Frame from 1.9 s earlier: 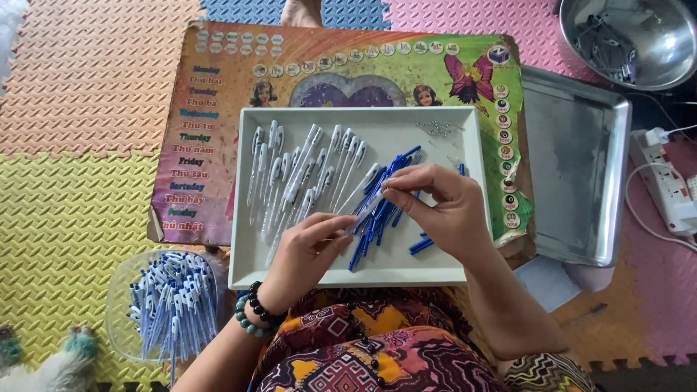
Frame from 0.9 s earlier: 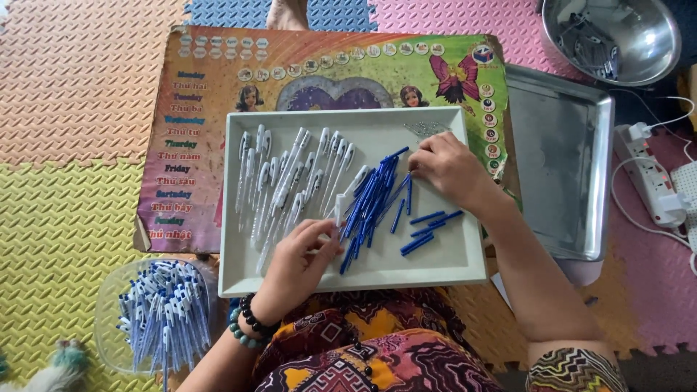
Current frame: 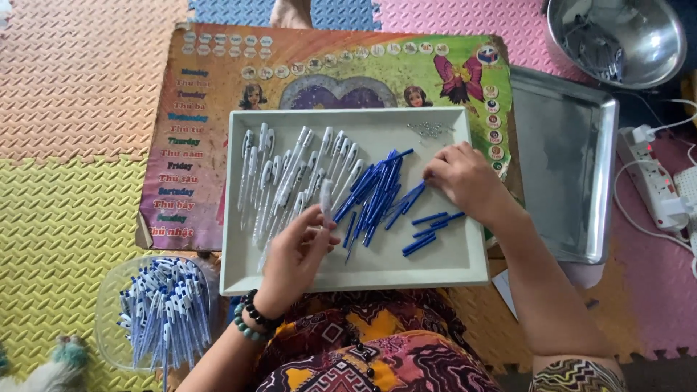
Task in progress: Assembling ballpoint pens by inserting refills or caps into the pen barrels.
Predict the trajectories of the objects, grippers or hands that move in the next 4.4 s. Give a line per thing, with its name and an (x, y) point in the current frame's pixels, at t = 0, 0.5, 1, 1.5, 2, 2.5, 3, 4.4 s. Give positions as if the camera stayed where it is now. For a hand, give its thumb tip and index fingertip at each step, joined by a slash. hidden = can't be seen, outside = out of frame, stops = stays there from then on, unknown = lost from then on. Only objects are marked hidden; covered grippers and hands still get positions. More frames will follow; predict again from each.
clear pen barrel with white top: (326, 207) (342, 214) (351, 222) (344, 215) (345, 217) (349, 219) (348, 219) hidden
thin blue ink refill: (405, 199) (399, 177) hidden hidden hidden hidden hidden hidden
short blue pen plunger: (402, 155) (402, 155) (402, 155) (396, 159) (369, 195) (377, 191) (371, 186) hidden
left hand: (326, 232)/(325, 205) (331, 240)/(338, 212) (336, 245)/(348, 219) (331, 241)/(337, 215) (332, 241)/(339, 212) (334, 243)/(345, 215) (333, 242)/(343, 217) (276, 251)/(260, 229)
right hand: (419, 180)/(429, 173) (441, 159)/(437, 162) (412, 157)/(398, 160) (408, 160)/(406, 150) (385, 191)/(378, 186) (387, 183)/(379, 176) (380, 188)/(375, 177) (437, 130)/(441, 125)

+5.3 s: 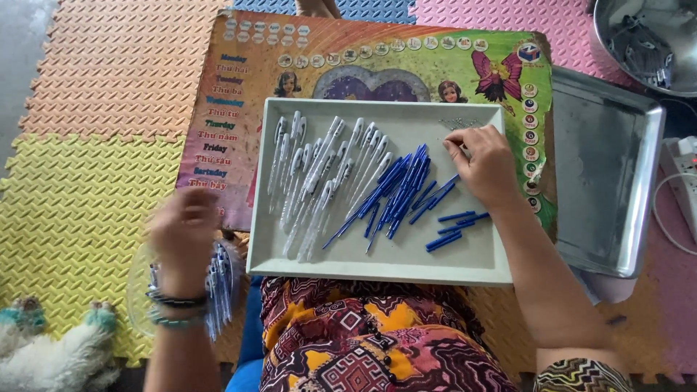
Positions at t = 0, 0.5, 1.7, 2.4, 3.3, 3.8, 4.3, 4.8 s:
clear pen barrel with white top: (320, 207) (327, 208) (329, 208) (331, 214) (346, 214) (372, 225) stops
thin blue ink refill: (342, 229) (342, 229) (342, 229) (345, 240) (371, 205) (424, 172) (406, 185) hidden
left hand: (211, 198)/(211, 187) (320, 224)/(320, 210) (325, 227)/(330, 214) (329, 233)/(325, 217) (352, 232)/(346, 215) (369, 241)/(370, 222) (365, 238)/(367, 220) (362, 235)/(368, 218)
right hand: (445, 142)/(447, 141) (440, 151)/(441, 149) (355, 216)/(353, 218) (346, 227)/(346, 227) (390, 195)/(388, 180) (460, 145)/(474, 135) (437, 159)/(442, 146) (426, 183)/(422, 178)

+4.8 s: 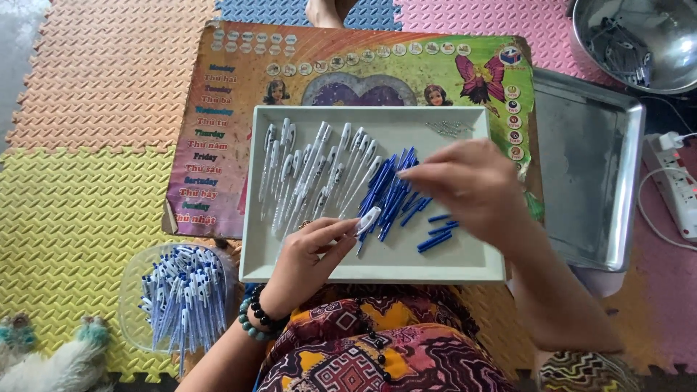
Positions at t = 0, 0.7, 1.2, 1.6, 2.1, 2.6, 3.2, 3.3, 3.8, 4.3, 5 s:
clear pen barrel with white top: (364, 224) (364, 226) (333, 200) (338, 202) (355, 218) (354, 222) (353, 221) (353, 221) (356, 224) (366, 232) (365, 230)
short blue pen plunger: (471, 177) (471, 177) (471, 177) (470, 170) (394, 185) (378, 201) (414, 186) (421, 181) (380, 205) (386, 197) (382, 197)
left hand: (354, 237)/(360, 220) (356, 239)/(365, 220) (330, 217)/(333, 195) (338, 223)/(338, 200) (347, 232)/(354, 207) (340, 233)/(353, 214) (341, 233)/(353, 214) (342, 234)/(353, 215) (342, 237)/(354, 217) (358, 250)/(366, 224) (356, 251)/(365, 229)
right hand: (414, 183)/(410, 179) (391, 211)/(359, 204) (463, 167)/(468, 165) (470, 178)/(477, 177) (407, 187)/(400, 182) (399, 202)/(391, 194) (422, 191)/(423, 186) (423, 190)/(413, 168) (392, 212)/(384, 204) (390, 195)/(387, 173) (399, 190)/(389, 179)

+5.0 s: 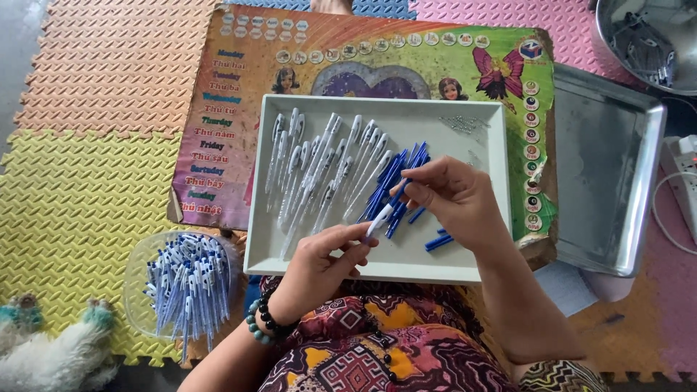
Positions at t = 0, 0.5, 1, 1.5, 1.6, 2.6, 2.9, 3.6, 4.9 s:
clear pen barrel with white top: (375, 225) (383, 240) (377, 220) (372, 214) (373, 214) (383, 224) hidden hidden hidden
clear pen barrel with white top: (325, 207) (325, 207) (325, 207) (325, 207) (325, 207) (325, 207) (325, 207) (325, 207) (370, 226)
left hand: (364, 246)/(374, 224) (378, 262)/(397, 244) (366, 246)/(376, 223) (359, 232)/(365, 213) (359, 231)/(364, 214) (365, 243)/(376, 230) (279, 249)/(285, 215) (170, 202)/(165, 197) (364, 243)/(365, 225)
right hand: (411, 186)/(401, 173) (401, 190)/(391, 177) (400, 193)/(401, 180) (403, 201)/(398, 190) (404, 196)/(400, 192) (411, 207)/(402, 202) (494, 153)/(501, 131) (466, 177)/(471, 172) (400, 215)/(402, 203)

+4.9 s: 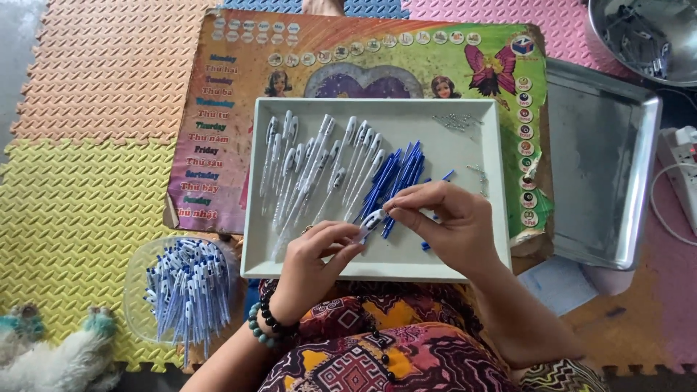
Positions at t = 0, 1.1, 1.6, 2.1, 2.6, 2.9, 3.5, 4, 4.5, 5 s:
clear pen barrel with white top: (365, 226) (355, 207) (364, 209) (368, 214) (372, 217) (375, 223) (366, 214) (370, 220) stops
thin blue ink refill: (423, 202) (423, 202) (423, 202) (444, 190) (423, 200) (419, 195) hidden hidden hidden hidden
short blue pen plunger: hidden (437, 199) (437, 199) (437, 199) (437, 199) (437, 199) (429, 203) (402, 206) stops
left hand: (360, 244)/(361, 226) (349, 230)/(347, 214) (353, 233)/(353, 218) (355, 237)/(359, 220) (356, 239)/(362, 223) (358, 241)/(366, 225) (354, 238)/(357, 221) stops
right hand: (394, 215)/(396, 203) (446, 186)/(445, 184) (446, 198)/(453, 190) (457, 197)/(454, 192) (453, 199)/(450, 196) (448, 175)/(433, 174) (437, 202)/(439, 200) (415, 207)/(409, 200) (414, 196)/(411, 181) (412, 201)/(410, 189)

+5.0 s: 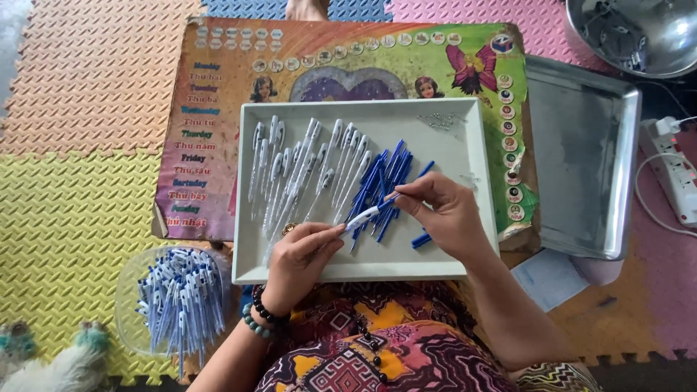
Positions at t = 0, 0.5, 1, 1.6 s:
right hand: (399, 200)/(397, 189) (389, 209)/(387, 200) (389, 212)/(382, 210) (387, 219)/(384, 216)

